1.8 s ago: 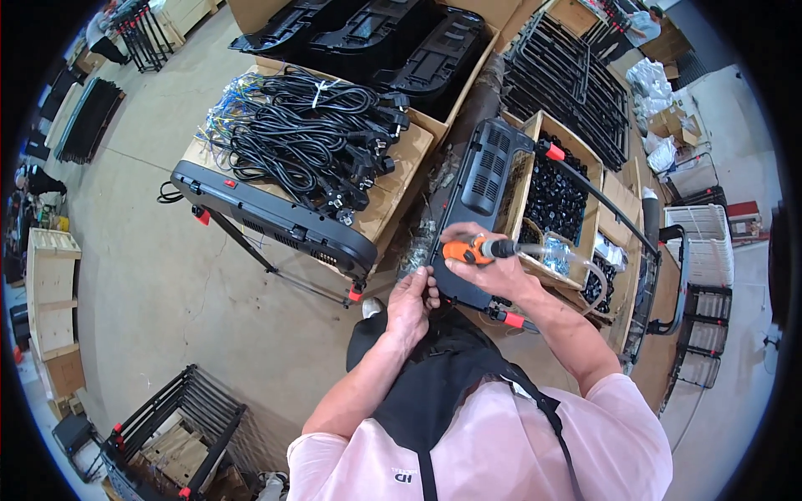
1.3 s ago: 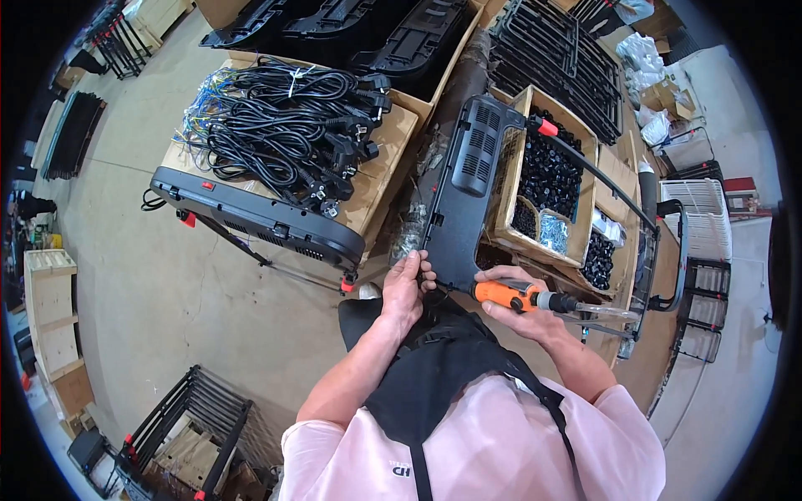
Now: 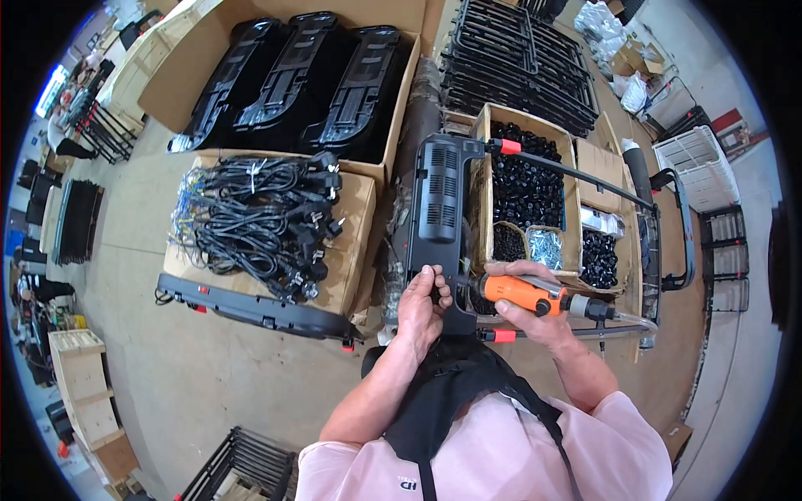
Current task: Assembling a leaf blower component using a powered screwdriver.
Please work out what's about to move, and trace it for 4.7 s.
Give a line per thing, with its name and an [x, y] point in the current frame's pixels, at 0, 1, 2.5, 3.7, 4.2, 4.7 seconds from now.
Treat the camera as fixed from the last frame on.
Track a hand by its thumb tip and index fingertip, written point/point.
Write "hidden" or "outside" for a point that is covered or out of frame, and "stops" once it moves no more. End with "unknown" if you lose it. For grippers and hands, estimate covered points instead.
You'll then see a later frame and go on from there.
orange powered screwdriver: [530, 296] [533, 126] [519, 123] [480, 108] [478, 111] [499, 118]
handful of small black screws: [435, 294] [506, 187] [481, 180] [487, 188] [480, 195] [456, 187]
left hand: [428, 266]/[441, 269] [495, 170]/[506, 170] [466, 158]/[477, 160] [476, 171]/[489, 169] [469, 174]/[481, 174] [441, 168]/[451, 167]
right hand: [499, 305]/[505, 268] [521, 127]/[518, 108] [504, 128]/[498, 110] [468, 123]/[462, 108] [466, 124]/[461, 111] [481, 127]/[470, 107]

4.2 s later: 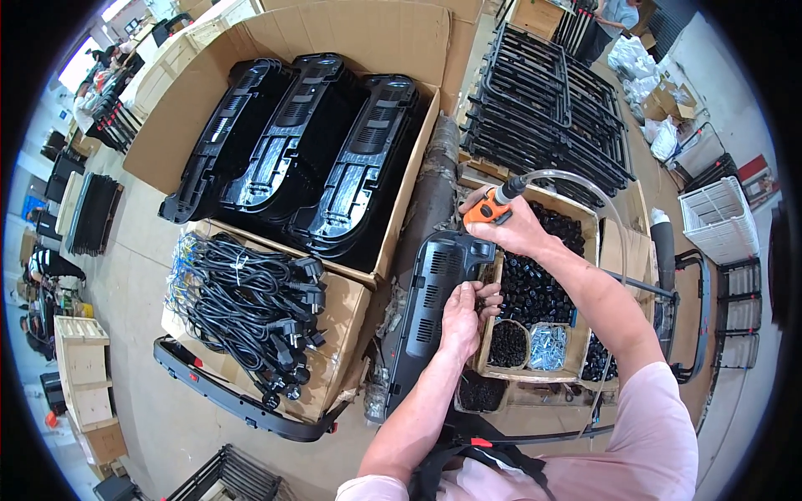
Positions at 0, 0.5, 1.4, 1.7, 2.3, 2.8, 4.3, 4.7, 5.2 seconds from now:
orange powered screwdriver: [490, 207] [510, 233] [451, 237] [447, 236] [493, 233] [615, 309] [565, 306] stops
handful of small black screws: [479, 304] [454, 293] [469, 318] [476, 344] [457, 394] hidden hidden hidden hidden
left hand: [470, 281]/[484, 279] [440, 270]/[452, 268] [455, 302]/[470, 298] [465, 329]/[480, 326] [454, 375]/[467, 373] [496, 391]/[489, 389] [499, 359]/[505, 364] [496, 367]/[500, 366] [485, 371]/[489, 366]
right hand: [472, 230]/[468, 210] [483, 255]/[477, 218] [429, 261]/[424, 237] [428, 262]/[422, 243] [464, 261]/[464, 223] [597, 310]/[604, 286] [544, 345]/[541, 340] [538, 338]/[539, 336] [527, 355]/[529, 351]

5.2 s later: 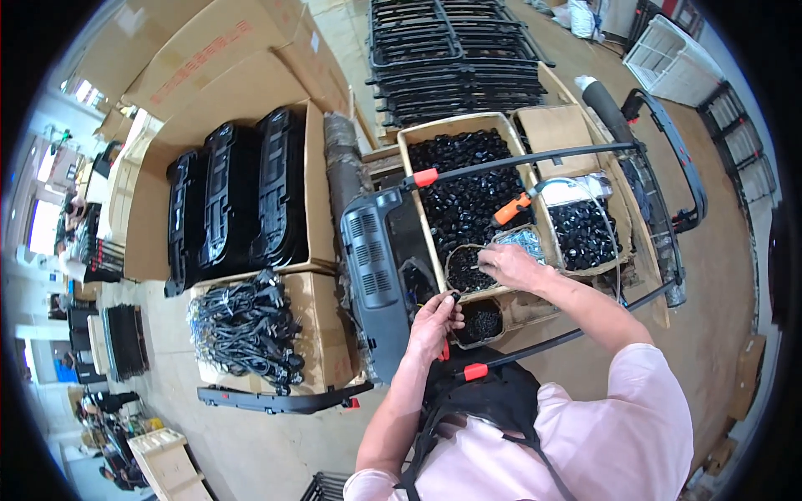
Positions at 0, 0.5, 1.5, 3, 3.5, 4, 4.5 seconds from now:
left hand: [449, 299]/[456, 293] [427, 311]/[435, 308] [402, 374]/[413, 363] [380, 299]/[403, 293] [415, 300]/[430, 296] [445, 274]/[452, 273] [450, 256]/[455, 260]
right hand: [486, 268]/[487, 263] [445, 305]/[440, 302] [382, 346]/[374, 335] [358, 254]/[354, 243] [369, 248]/[365, 243] [464, 281]/[462, 275] [465, 280]/[468, 279]

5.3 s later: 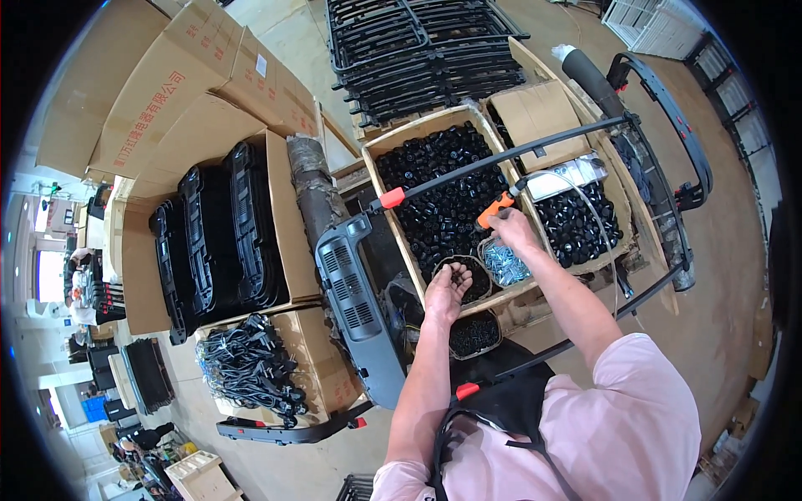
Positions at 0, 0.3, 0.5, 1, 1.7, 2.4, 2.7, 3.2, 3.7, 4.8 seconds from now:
orange powered screwdriver: [496, 209] [497, 207] [495, 210] [473, 212] [393, 303] [344, 308] [318, 279] [306, 265] [298, 264] [325, 311]
handful of small black screws: [456, 279] [456, 292] [447, 292] [425, 295] [391, 297] [367, 303] [390, 303] [396, 320] [389, 324] [372, 317]
left hand: [444, 264]/[457, 264] [446, 277]/[453, 271] [448, 286]/[457, 279] [422, 297]/[433, 289] [368, 283]/[378, 278] [348, 290]/[356, 280] [369, 292]/[379, 281] [383, 304]/[393, 291] [371, 307]/[382, 297] [354, 308]/[363, 298]
right hand: [490, 218]/[496, 217] [487, 213]/[496, 212] [486, 211]/[498, 196] [465, 223]/[466, 205] [390, 308]/[384, 267] [348, 312]/[346, 267] [325, 287]/[318, 252] [314, 273]/[306, 247] [313, 277]/[306, 258] [335, 315]/[325, 281]

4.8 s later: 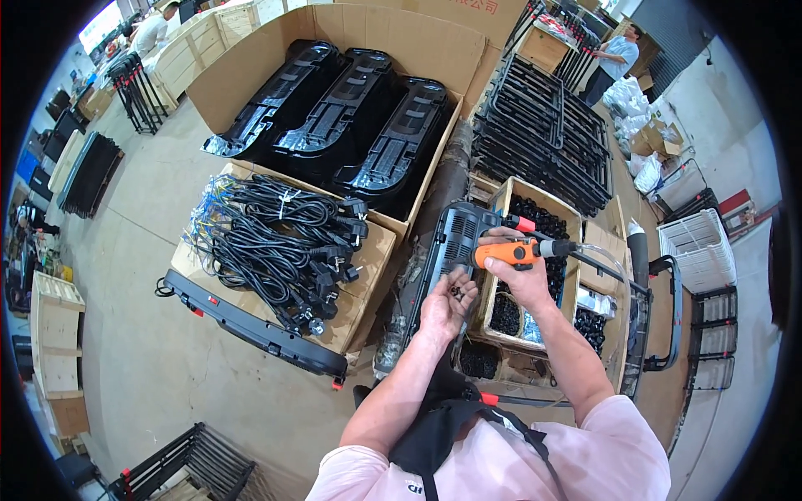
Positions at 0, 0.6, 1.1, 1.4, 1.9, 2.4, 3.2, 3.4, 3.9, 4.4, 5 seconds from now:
orange powered screwdriver: [511, 253] [487, 232] [485, 220] [472, 221] [504, 250] [514, 324] [474, 319] [467, 318] [456, 312] [503, 360] [494, 360]
handful of small black screws: [455, 292] [467, 330] [457, 344] [459, 346] [447, 350] [442, 353] [439, 371] [434, 373] [433, 378] [426, 371] [425, 367]
left hand: [448, 274]/[460, 271] [466, 311]/[478, 314] [455, 325]/[465, 327] [458, 326]/[468, 327] [441, 328]/[452, 330] [429, 333]/[440, 331] [437, 349]/[449, 350] [430, 351]/[443, 355] [434, 356]/[444, 355] [418, 348]/[431, 349] [419, 345]/[430, 344]
right hand: [488, 263]/[492, 235] [465, 242]/[469, 217] [460, 233]/[464, 212] [452, 238]/[453, 219] [479, 265]/[478, 235] [496, 340]/[491, 307] [450, 331]/[455, 300] [443, 332]/[446, 302] [437, 331]/[439, 302] [477, 371]/[484, 337] [468, 370]/[476, 336]

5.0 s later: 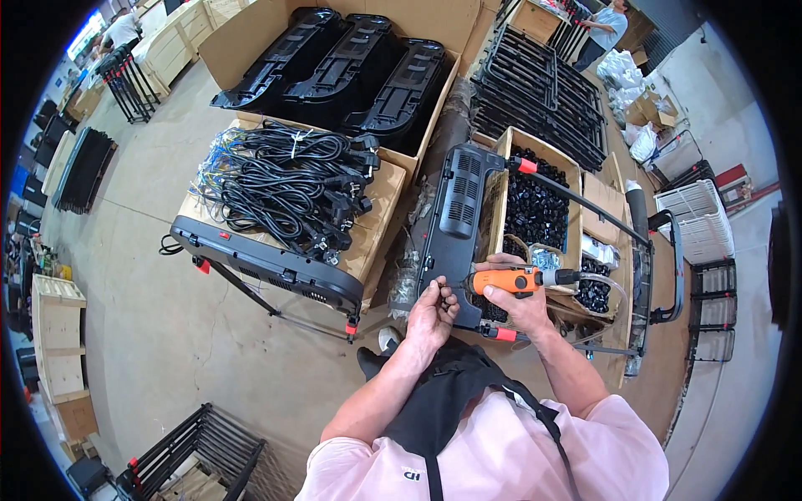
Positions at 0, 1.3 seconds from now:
orange powered screwdriver: [513, 281] [479, 271]
handful of small black screws: [440, 304] [456, 311]
left hand: [432, 282]/[443, 280] [449, 291]/[462, 285]
right hand: [488, 291]/[492, 259] [459, 285]/[464, 254]

